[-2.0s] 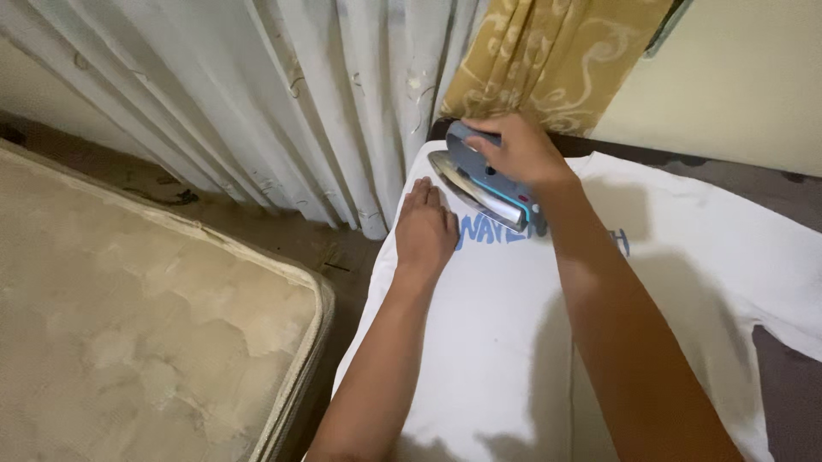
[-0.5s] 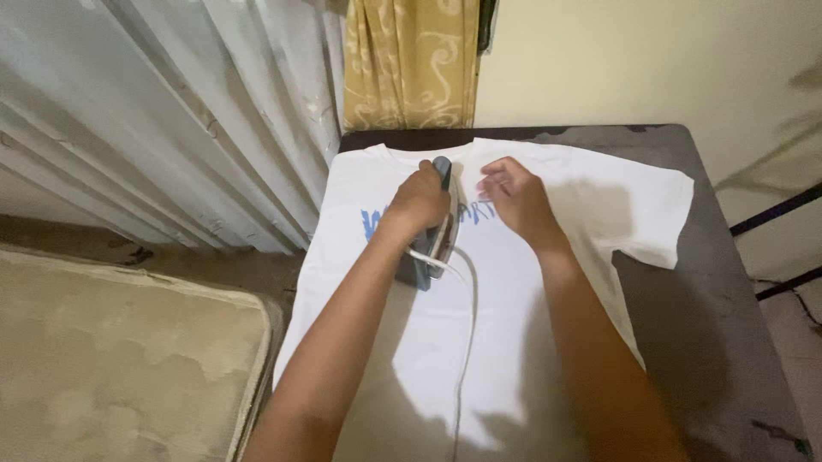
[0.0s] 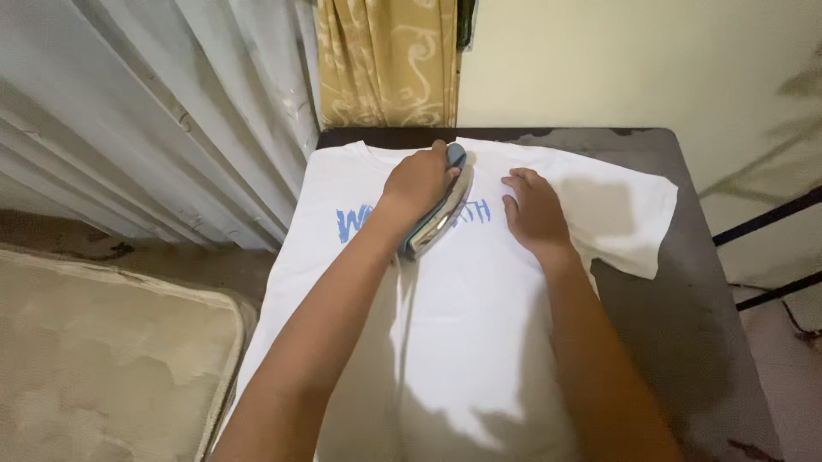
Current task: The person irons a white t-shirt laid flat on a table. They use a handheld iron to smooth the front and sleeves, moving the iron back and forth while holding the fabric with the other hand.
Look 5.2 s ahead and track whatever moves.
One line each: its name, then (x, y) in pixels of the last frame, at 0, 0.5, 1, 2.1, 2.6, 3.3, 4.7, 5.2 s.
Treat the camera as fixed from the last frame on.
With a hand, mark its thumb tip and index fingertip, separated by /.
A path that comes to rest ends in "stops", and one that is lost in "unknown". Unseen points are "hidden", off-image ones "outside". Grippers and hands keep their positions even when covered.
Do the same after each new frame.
blue and silver clothes iron: (437, 208) (442, 204) (445, 198) (489, 212) (510, 199) (512, 183) (487, 198) (486, 184)
left hand: (460, 170)/(442, 156) (469, 166)/(449, 155) (471, 157)/(450, 148) (493, 154)/(499, 175) (434, 202)/(428, 176) (434, 204)/(428, 174) (405, 214)/(396, 189) (407, 214)/(397, 187)
right hand: (506, 199)/(505, 181) (507, 195)/(513, 174) (511, 194)/(514, 173) (488, 180)/(499, 147) (515, 159)/(517, 141) (517, 143)/(528, 115) (485, 168)/(482, 138) (481, 144)/(483, 113)

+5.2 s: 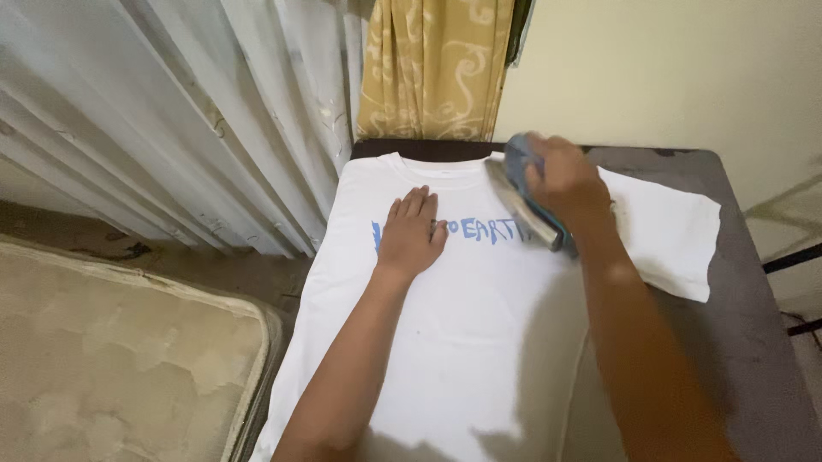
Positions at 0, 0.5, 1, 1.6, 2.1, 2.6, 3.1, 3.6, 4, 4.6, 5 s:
blue and silver clothes iron: (529, 198) (529, 196) (510, 221) (502, 232) (498, 240) (493, 241) (496, 234) (479, 240) (460, 238) (457, 227) (456, 234)
left hand: (442, 225)/(432, 197) (442, 225)/(430, 196) (430, 224)/(424, 200) (411, 224)/(407, 199) (406, 224)/(406, 201) (406, 223)/(406, 200) (405, 227)/(403, 204) (391, 228)/(384, 205) (382, 227)/(378, 205) stops
right hand: (527, 157)/(530, 126) (534, 157)/(535, 126) (515, 188)/(502, 158) (499, 198)/(484, 168) (493, 220)/(464, 189) (483, 217)/(462, 188) (489, 197)/(473, 168) (467, 207)/(450, 178) (448, 210)/(433, 182) (446, 196)/(437, 165) (447, 206)/(429, 179)

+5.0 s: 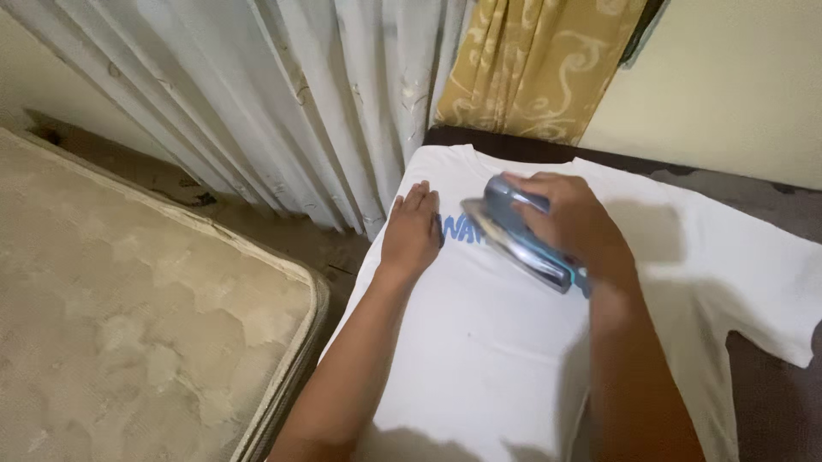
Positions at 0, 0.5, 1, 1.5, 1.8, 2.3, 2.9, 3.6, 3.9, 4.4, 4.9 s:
blue and silver clothes iron: (519, 237) (523, 243) (523, 229) (521, 246) (517, 243) (518, 237) (511, 234) (490, 212) (483, 201) (478, 190) (475, 182)
right hand: (514, 206)/(498, 173) (516, 221)/(502, 187) (519, 199)/(511, 168) (508, 220)/(494, 186) (508, 219)/(493, 187) (510, 205)/(501, 171) (508, 207)/(498, 175) (483, 184)/(480, 152) (472, 165)/(471, 133) (471, 152)/(472, 127) (471, 148)/(474, 121)

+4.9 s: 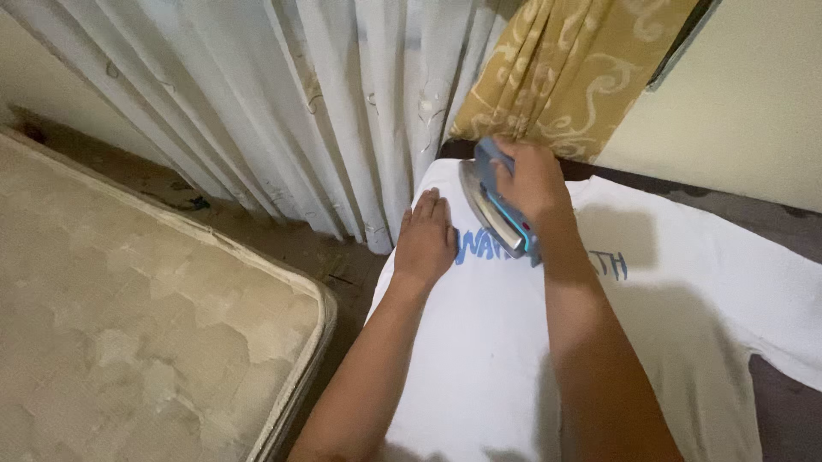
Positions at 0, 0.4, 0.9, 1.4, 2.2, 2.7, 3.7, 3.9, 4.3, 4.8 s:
blue and silver clothes iron: (498, 201) (495, 205) (504, 201) (501, 213) (531, 241) (534, 242) (543, 246) (539, 252) (532, 240) (527, 238)
right hand: (495, 166)/(499, 139) (483, 168)/(484, 139) (498, 158)/(501, 132) (489, 182)/(482, 149) (526, 210)/(516, 178) (527, 215)/(512, 187) (538, 214)/(524, 184) (530, 228)/(514, 196) (527, 213)/(515, 184) (525, 205)/(516, 174)

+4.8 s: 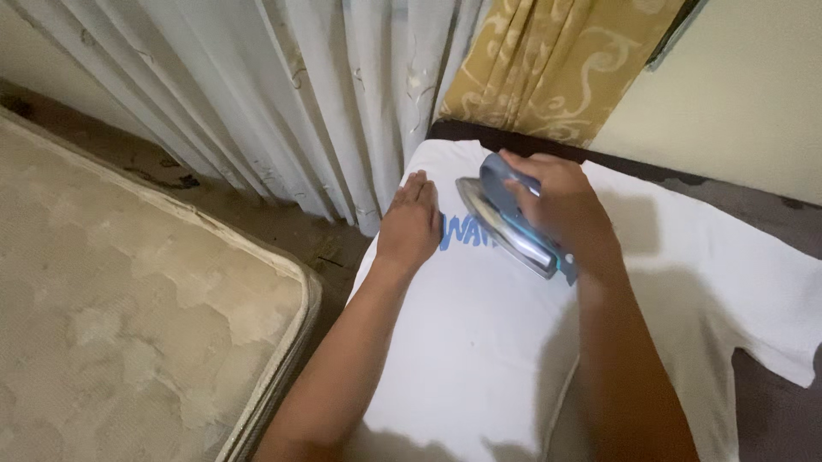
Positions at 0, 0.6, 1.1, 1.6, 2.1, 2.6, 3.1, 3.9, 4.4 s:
blue and silver clothes iron: (512, 218) (515, 212) (503, 211) (491, 192) (485, 187) (488, 190) (490, 188) (485, 192) (496, 184)
right hand: (510, 184)/(502, 152) (514, 170)/(511, 136) (500, 182)/(494, 153) (486, 156)/(487, 128) (477, 146)/(479, 118) (481, 150)/(481, 121) (486, 145)/(489, 114) (473, 156)/(469, 127) (491, 142)/(490, 112)

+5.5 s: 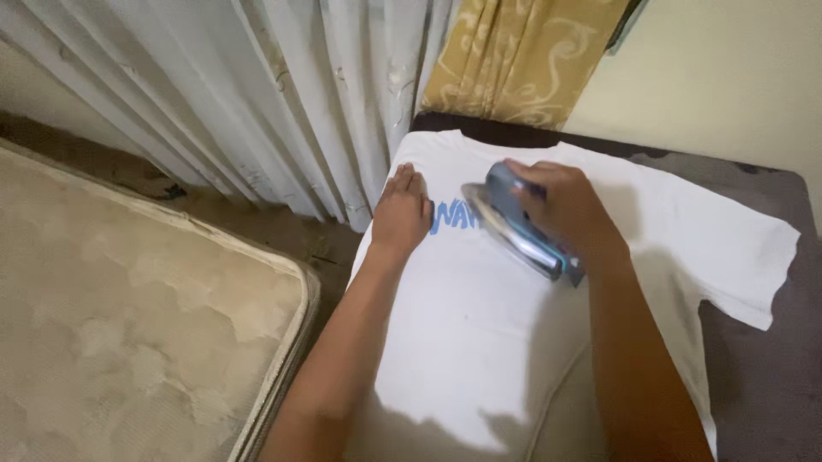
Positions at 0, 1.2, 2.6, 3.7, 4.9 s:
blue and silver clothes iron: (520, 225) (509, 244) (500, 229) (516, 233) (528, 274)
left hand: (424, 201)/(416, 175) (417, 221)/(417, 199) (415, 225)/(416, 199) (416, 225)/(418, 201) (419, 235)/(422, 212)
right hand: (514, 194)/(504, 160) (496, 225)/(477, 194) (490, 205)/(478, 175) (510, 206)/(498, 177) (526, 242)/(519, 212)

